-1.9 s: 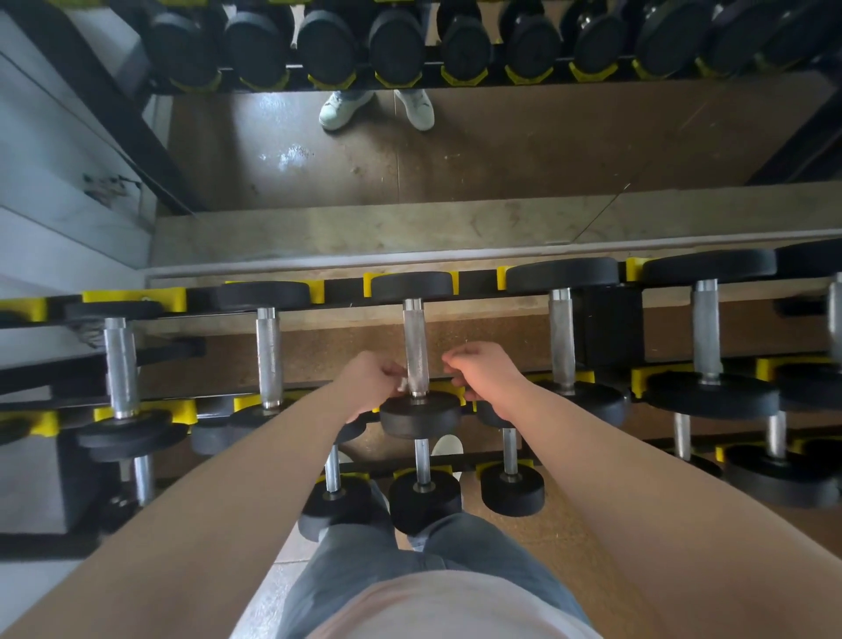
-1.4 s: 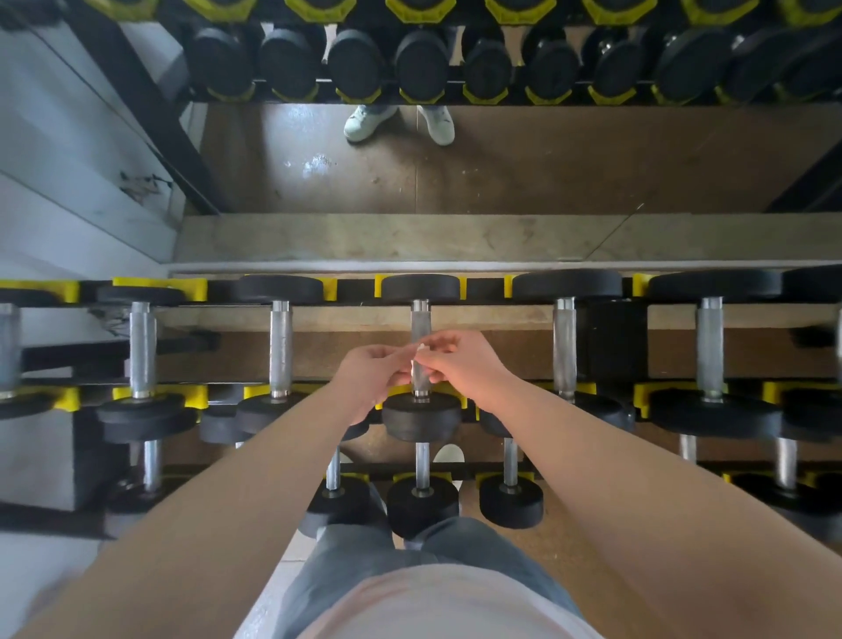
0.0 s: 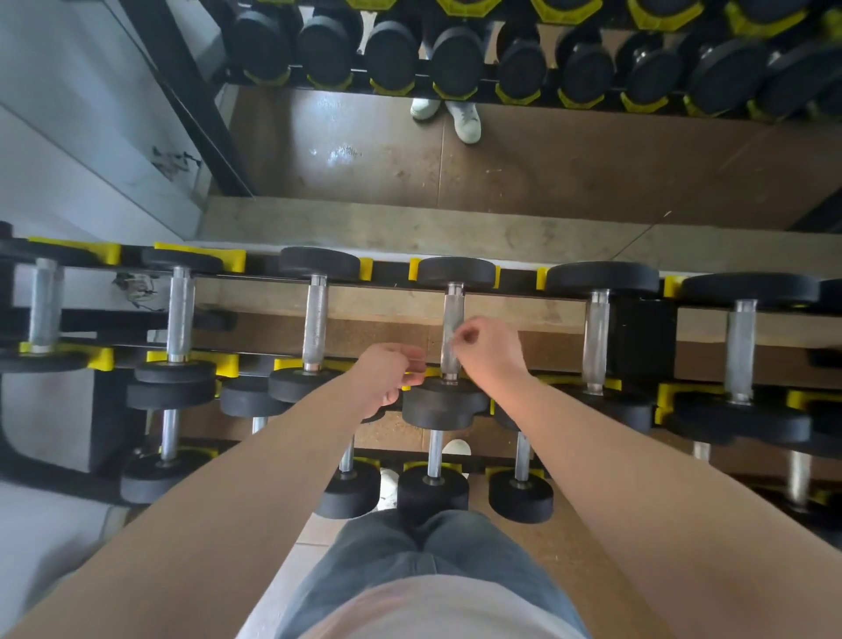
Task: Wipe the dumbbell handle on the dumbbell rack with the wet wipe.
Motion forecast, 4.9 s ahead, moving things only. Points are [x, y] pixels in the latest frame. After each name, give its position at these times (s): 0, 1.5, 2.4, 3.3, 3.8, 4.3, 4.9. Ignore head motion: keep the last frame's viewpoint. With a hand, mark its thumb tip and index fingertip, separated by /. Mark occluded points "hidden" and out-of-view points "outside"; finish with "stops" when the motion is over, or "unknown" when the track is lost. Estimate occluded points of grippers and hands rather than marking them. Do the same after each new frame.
small white wet wipe: [457, 337] [450, 301] [448, 297] [463, 369] hidden hidden [464, 361]
left hand: [400, 367]/[420, 357] [404, 361]/[420, 354] [398, 361]/[413, 353] [406, 360]/[425, 351] [402, 364]/[421, 349] [400, 364]/[419, 351] [415, 358]/[438, 350]
right hand: [452, 338]/[450, 335] [456, 312]/[451, 310] [453, 300]/[446, 296] [470, 367]/[461, 371] [465, 374]/[454, 360] [467, 365]/[454, 353] [466, 364]/[463, 363]

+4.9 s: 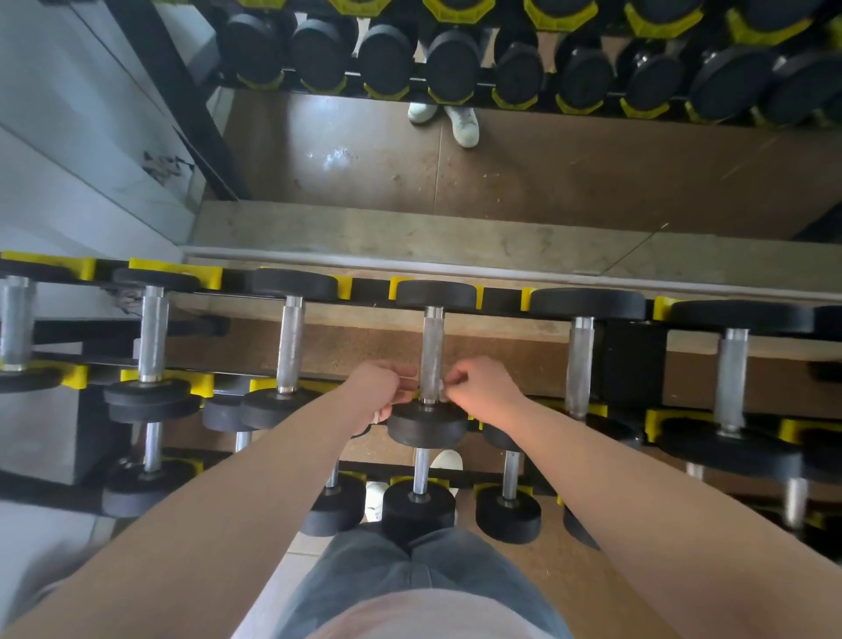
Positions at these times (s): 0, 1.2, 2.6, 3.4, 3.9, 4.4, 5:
small white wet wipe: [442, 386] [410, 365] [418, 373] [446, 362] [555, 379] [595, 372] [585, 386]
left hand: [390, 384]/[414, 375] [401, 366]/[403, 371] [415, 373]/[424, 371] [447, 361]/[449, 367] [551, 376]/[552, 372] [594, 366]/[587, 367] [590, 384]/[559, 384]
right hand: [444, 390]/[442, 388] [415, 363]/[415, 357] [464, 373]/[456, 362] [439, 374]/[449, 341] [555, 385]/[545, 362] [598, 375]/[598, 367] [592, 386]/[593, 388]

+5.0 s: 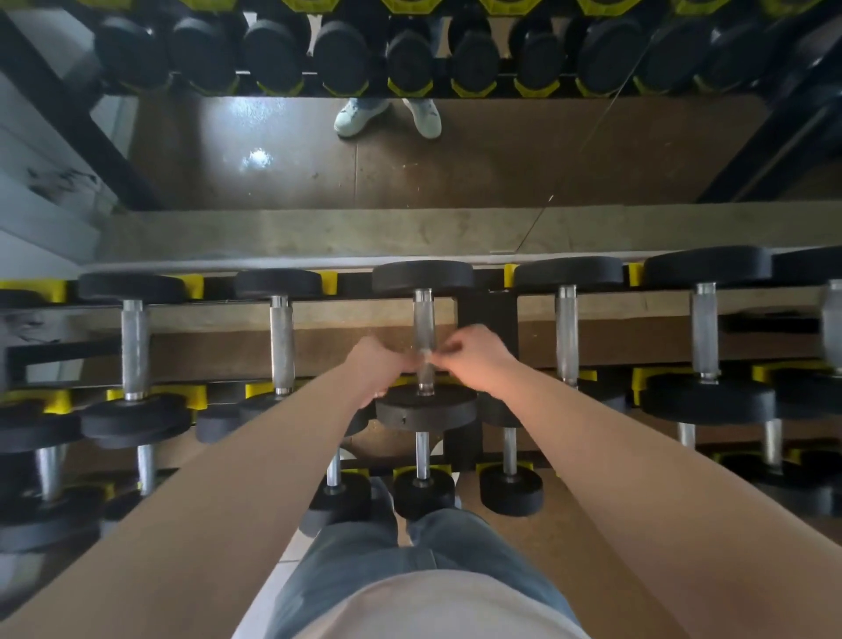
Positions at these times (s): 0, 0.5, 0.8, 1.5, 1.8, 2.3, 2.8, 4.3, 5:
small white wet wipe: [425, 357] [426, 308] [430, 356] [430, 314] [424, 361] [425, 311] [436, 331] hidden [438, 352]
left hand: [426, 355]/[406, 358] [419, 304]/[409, 313] [429, 353]/[402, 362] [399, 349]/[395, 348] [403, 348]/[399, 353] [400, 350]/[397, 350] [385, 367]/[399, 347] [378, 364]/[387, 354] [380, 356]/[397, 349]
right hand: [427, 356]/[434, 358] [439, 305]/[436, 321] [434, 355]/[436, 355] [437, 316]/[434, 311] [432, 364]/[428, 358] [430, 311]/[426, 307] [441, 330]/[439, 327] [442, 371]/[428, 365] [439, 358]/[426, 350]

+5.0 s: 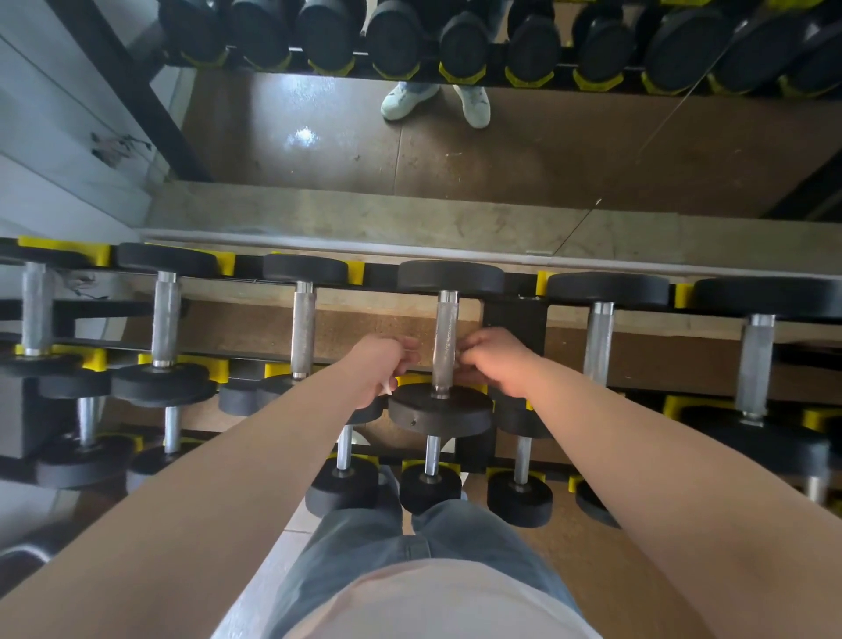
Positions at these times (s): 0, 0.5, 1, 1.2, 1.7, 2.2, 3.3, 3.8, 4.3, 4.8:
small white wet wipe: [458, 356] [452, 374] [433, 374] [430, 352] [436, 352] [432, 337] [437, 323] [434, 352] [431, 378] hidden
left hand: [398, 354]/[415, 348] [403, 361]/[420, 352] [401, 362]/[417, 352] [401, 357]/[417, 351] [421, 335]/[421, 334] [428, 335]/[429, 335] [436, 312]/[437, 314] [434, 339]/[438, 341] [431, 377]/[432, 372] [433, 353]/[441, 359]
right hand: [458, 362]/[446, 352] [454, 377]/[451, 373] [441, 377]/[433, 373] [441, 348]/[435, 348] [448, 353]/[442, 342] [429, 342]/[435, 329] [467, 360]/[464, 343] stops

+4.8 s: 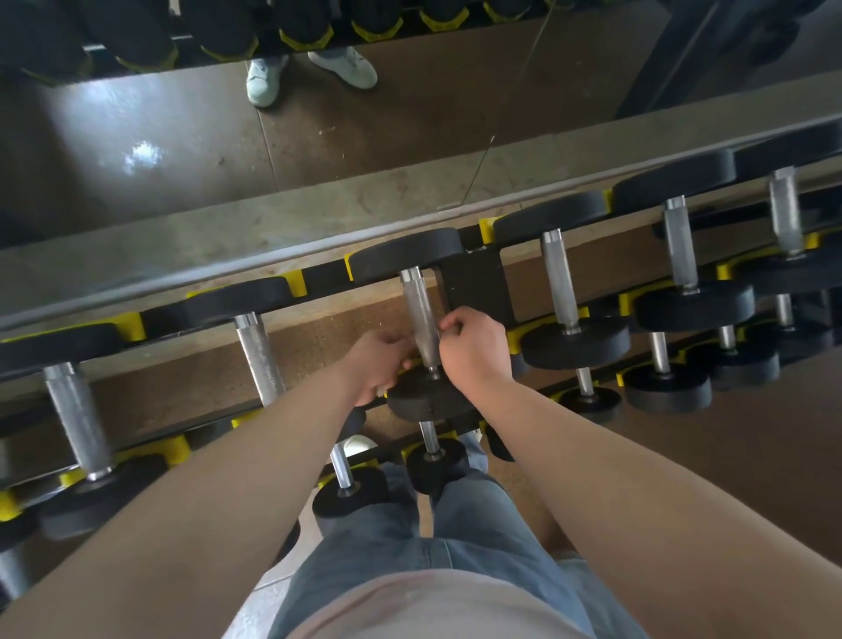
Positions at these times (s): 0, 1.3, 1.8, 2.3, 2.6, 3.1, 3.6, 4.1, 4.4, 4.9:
small white wet wipe: hidden hidden [424, 341] [438, 343] [423, 328] [427, 364] hidden hidden hidden [419, 327]
left hand: [412, 337]/[422, 339] [414, 361]/[424, 366] [424, 331]/[414, 332] [442, 338]/[432, 336] [424, 316]/[415, 316] [426, 355]/[419, 364] [413, 351]/[418, 350] [400, 324]/[416, 311] [397, 324]/[405, 316] [422, 320]/[418, 320]
right hand: [454, 326]/[441, 321] [470, 339]/[451, 321] [467, 341]/[447, 328] stops

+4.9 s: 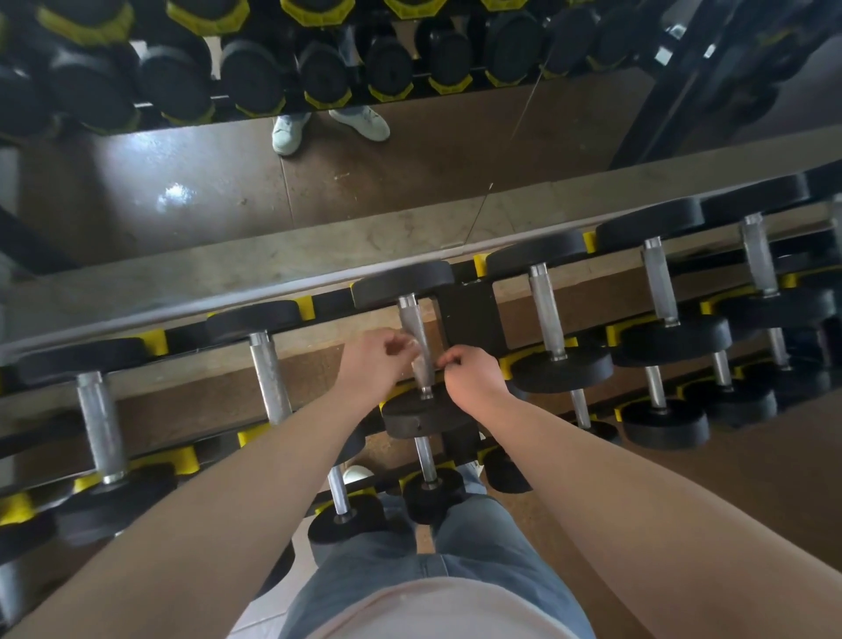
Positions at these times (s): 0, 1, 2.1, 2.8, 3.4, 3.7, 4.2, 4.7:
small white wet wipe: [414, 348] [426, 335] [520, 334] [551, 279] [555, 311] [552, 296] [557, 303] [558, 299]
small white wipe packet: [376, 395] [369, 419] [475, 386] [529, 335] [522, 348] [519, 354] hidden hidden
left hand: [418, 341]/[414, 342] [402, 365]/[398, 350] [516, 318]/[519, 321] [554, 271]/[535, 278] [555, 308]/[532, 316] [555, 295]/[521, 305] [562, 304]/[539, 307] [558, 309]/[539, 311]
right hand: [454, 363]/[438, 356] [431, 339]/[429, 332] [527, 333]/[521, 316] [558, 275]/[552, 276] [564, 303]/[560, 307] [558, 287]/[555, 290] [564, 294]/[560, 293] [560, 297]/[559, 290]

